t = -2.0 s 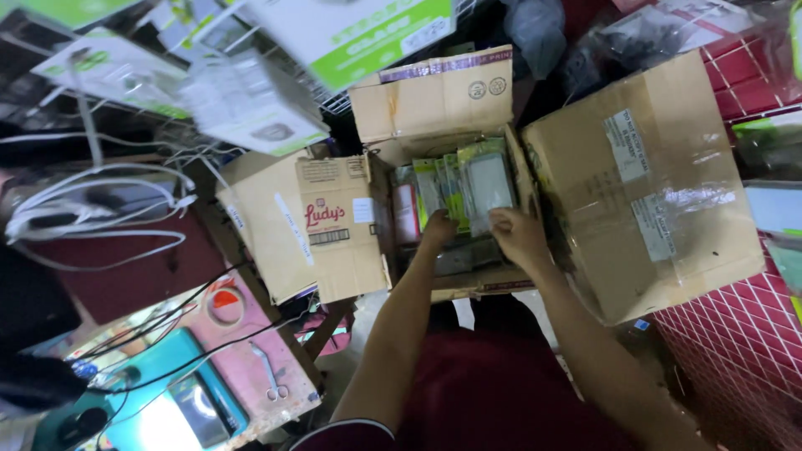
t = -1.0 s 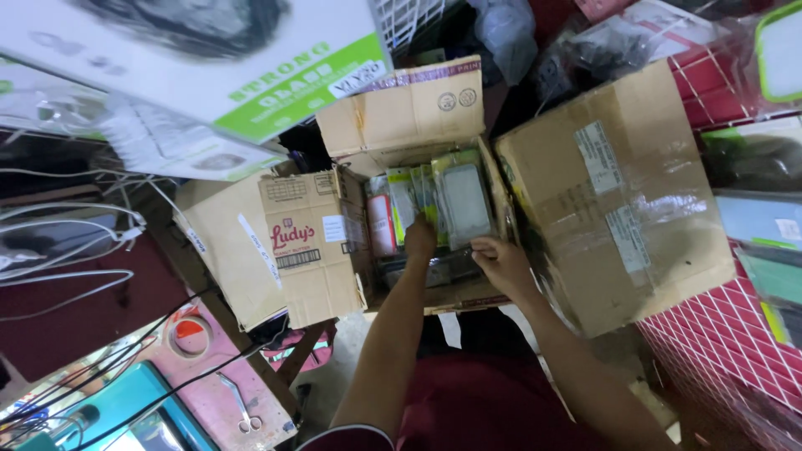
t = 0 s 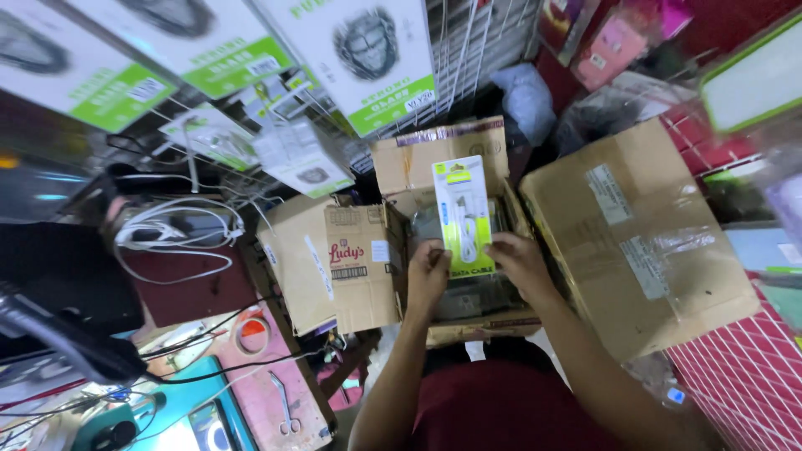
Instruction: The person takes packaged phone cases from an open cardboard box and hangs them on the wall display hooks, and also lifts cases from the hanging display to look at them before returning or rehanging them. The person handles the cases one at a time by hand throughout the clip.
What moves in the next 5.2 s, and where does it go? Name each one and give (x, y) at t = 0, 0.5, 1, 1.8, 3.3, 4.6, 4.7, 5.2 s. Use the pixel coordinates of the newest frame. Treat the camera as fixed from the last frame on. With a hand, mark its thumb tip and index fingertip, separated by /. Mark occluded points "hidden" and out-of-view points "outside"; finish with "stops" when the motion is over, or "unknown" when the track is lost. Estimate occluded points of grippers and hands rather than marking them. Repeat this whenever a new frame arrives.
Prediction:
white and green data cable package: (462, 215) (518, 222) (685, 204) outside hidden hidden hidden hidden
pink phone case in clear bag: hidden hidden hidden hidden hidden (439, 239) (440, 238) (483, 245)
left hand: (448, 253)/(447, 249) (494, 261)/(489, 244) (676, 266)/(658, 222) (730, 28)/outside (529, 186)/(523, 179) (457, 248)/(437, 248) (452, 250)/(438, 249) (481, 271)/(470, 261)
right hand: (485, 248)/(482, 242) (534, 259)/(529, 246) (642, 251)/(647, 237) (657, 286)/(663, 266) (587, 298)/(586, 284) (516, 307)/(515, 298) (513, 307)/(512, 297) (496, 269)/(492, 261)

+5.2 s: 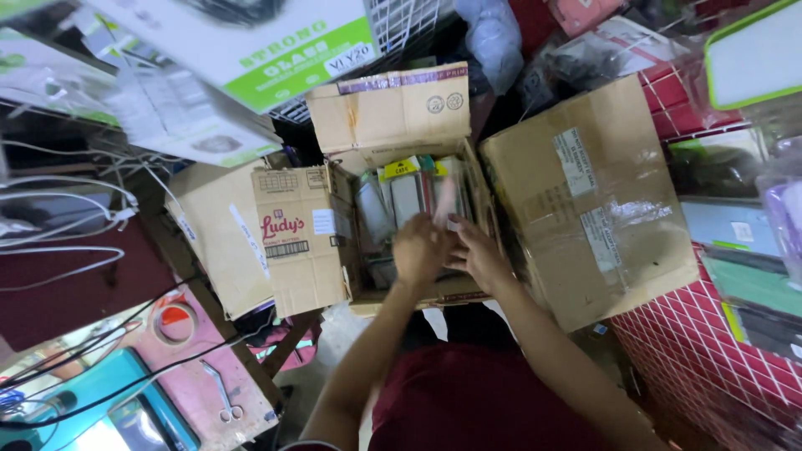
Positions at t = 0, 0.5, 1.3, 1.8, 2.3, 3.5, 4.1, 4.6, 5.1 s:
pink phone case in clear bag: (445, 200) (509, 238) (747, 386) outside outside outside stops
clear phone case with yellow CASE header: (406, 197) hidden hidden hidden hidden hidden (424, 202) (424, 199) (432, 198)
left hand: (443, 232)/(431, 221) (460, 237)/(458, 221) (521, 221)/(524, 195) (681, 80)/(699, 60) (714, 41)/(736, 24) (441, 177)/(444, 173) (408, 230)/(402, 212) (418, 222)/(407, 210) (421, 224)/(418, 219)
right hand: (459, 228)/(454, 218) (507, 233)/(502, 218) (585, 244)/(587, 218) (750, 174)/outside (762, 151)/outside (493, 208)/(497, 186) (439, 226)/(443, 211) (439, 219)/(447, 200) (445, 225)/(447, 215)

